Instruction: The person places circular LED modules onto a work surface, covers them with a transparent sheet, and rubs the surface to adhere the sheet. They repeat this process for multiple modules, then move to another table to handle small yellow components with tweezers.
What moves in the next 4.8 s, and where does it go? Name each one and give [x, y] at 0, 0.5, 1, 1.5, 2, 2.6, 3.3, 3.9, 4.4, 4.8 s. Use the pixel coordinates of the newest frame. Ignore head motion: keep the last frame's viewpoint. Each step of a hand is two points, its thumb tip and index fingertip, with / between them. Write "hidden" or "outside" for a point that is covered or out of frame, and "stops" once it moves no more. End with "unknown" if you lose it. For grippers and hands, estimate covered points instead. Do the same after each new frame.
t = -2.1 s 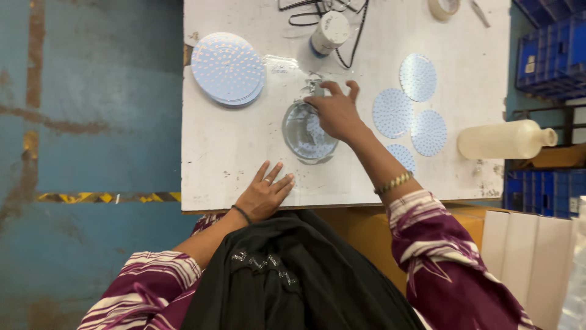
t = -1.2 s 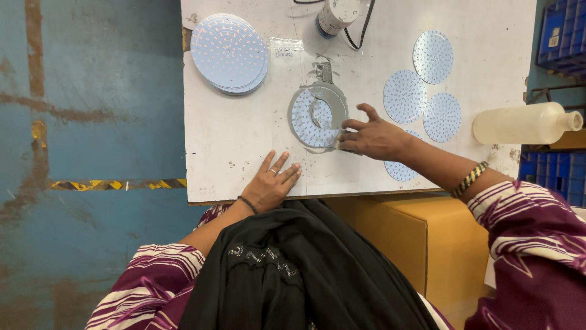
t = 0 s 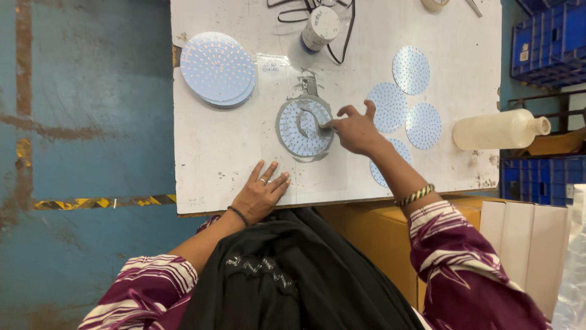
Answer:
black paste scraper: [325, 126] [316, 145] [312, 131] [298, 106] [312, 149] [301, 99] [312, 156] [315, 114] [316, 106] [301, 113]
right hand: [338, 130]/[325, 128] [330, 152]/[315, 144] [323, 133]/[310, 133] [313, 112]/[299, 106] [330, 147]/[313, 150] [319, 102]/[302, 98] [326, 157]/[315, 158] [334, 112]/[318, 119] [327, 112]/[314, 104] [318, 115]/[299, 115]

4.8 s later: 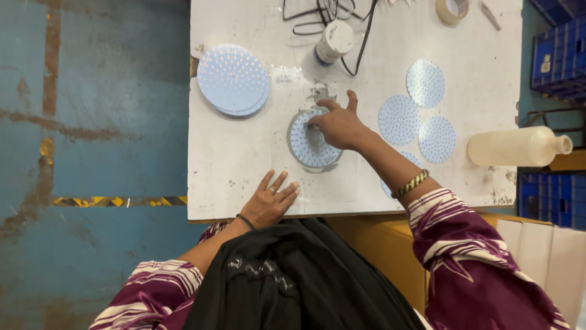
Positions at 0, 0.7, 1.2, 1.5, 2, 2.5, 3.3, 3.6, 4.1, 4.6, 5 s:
black paste scraper: [311, 126] [320, 119] [337, 127] [326, 88] [330, 77] stops
transparent stencil sheet: [313, 137] [313, 137] [313, 137] [313, 137] [315, 138] [339, 119] [315, 115] [316, 115] [310, 102] [329, 127] [335, 128]
round pale blue LED board: [315, 138] [315, 138] [315, 138] [315, 138] [315, 138] [319, 143] [205, 190] stops
round pale blue LED board: [233, 78] [233, 78] [233, 78] [233, 78] [233, 78] [233, 78] [231, 84] [239, 88] [323, 174] [320, 159] [318, 160]
left hand: [285, 204]/[295, 191] [285, 202]/[294, 192] [284, 204]/[294, 193] [288, 207]/[294, 193] [304, 195]/[309, 185] [340, 153]/[341, 149] [355, 156]/[353, 163] [376, 156]/[369, 162] [353, 129]/[351, 132] [331, 181]/[329, 175] [322, 171]/[322, 165]
right hand: [328, 128]/[309, 127] [339, 120]/[320, 120] [344, 130]/[333, 130] [330, 94]/[327, 56] [379, 164]/[379, 160] [344, 140]/[350, 128] [237, 122]/[235, 83] [253, 113]/[244, 101] [327, 181]/[325, 178] [326, 185]/[326, 174] [325, 172]/[332, 150]

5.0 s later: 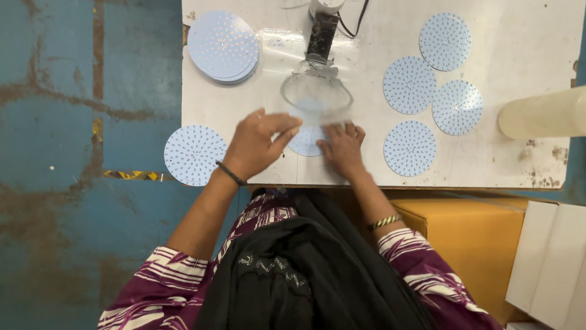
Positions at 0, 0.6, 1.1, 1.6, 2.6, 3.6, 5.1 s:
transparent stencil sheet: [313, 86] [309, 102] stops
round pale blue LED board: [309, 127] [309, 125] [310, 124] [309, 120] [309, 120] [308, 116] [309, 114]
left hand: [295, 131]/[297, 125] [287, 169]/[292, 158] [293, 166]/[295, 153] [291, 166]/[294, 152] stops
right hand: [319, 140]/[326, 117] [324, 146]/[338, 126] [325, 145]/[341, 119] [328, 145]/[344, 113] [334, 142]/[341, 117] stops

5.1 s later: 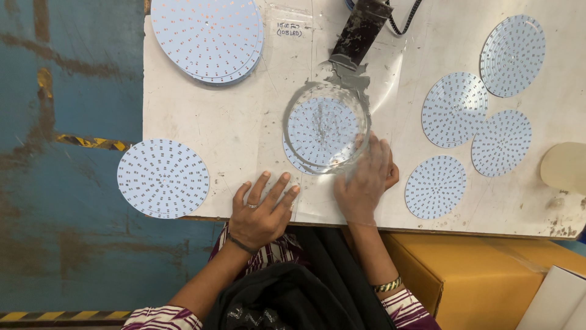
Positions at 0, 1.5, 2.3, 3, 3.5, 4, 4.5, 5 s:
right hand: [346, 172]/[365, 142] [344, 154]/[372, 131] [342, 151]/[372, 130] [346, 151]/[374, 130] [348, 153]/[374, 130] [348, 149]/[365, 134] [349, 151]/[373, 132] [346, 153]/[364, 132]

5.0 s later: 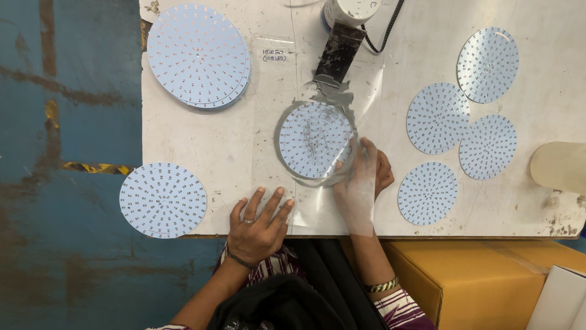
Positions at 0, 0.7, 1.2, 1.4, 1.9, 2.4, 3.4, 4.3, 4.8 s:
right hand: [337, 165]/[353, 143] [338, 165]/[352, 146] [337, 166]/[354, 144] [337, 166]/[354, 145] [338, 166]/[355, 144] [337, 165]/[354, 146] [337, 163]/[356, 144] [394, 184]/[393, 167] unknown

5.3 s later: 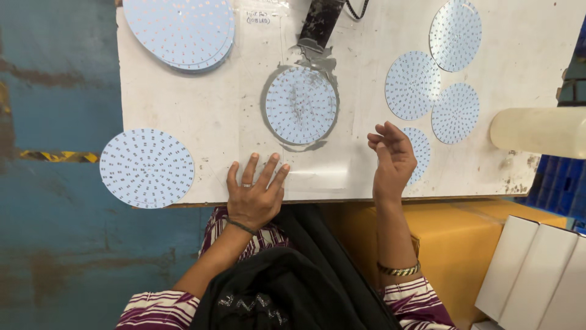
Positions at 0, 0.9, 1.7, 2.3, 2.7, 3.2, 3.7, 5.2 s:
right hand: [381, 142]/[386, 124] [384, 156]/[382, 148] [337, 153]/[341, 135] [328, 143]/[333, 129] [327, 142]/[332, 130] [327, 143]/[331, 131] [327, 143]/[332, 131] [322, 139]/[330, 126]

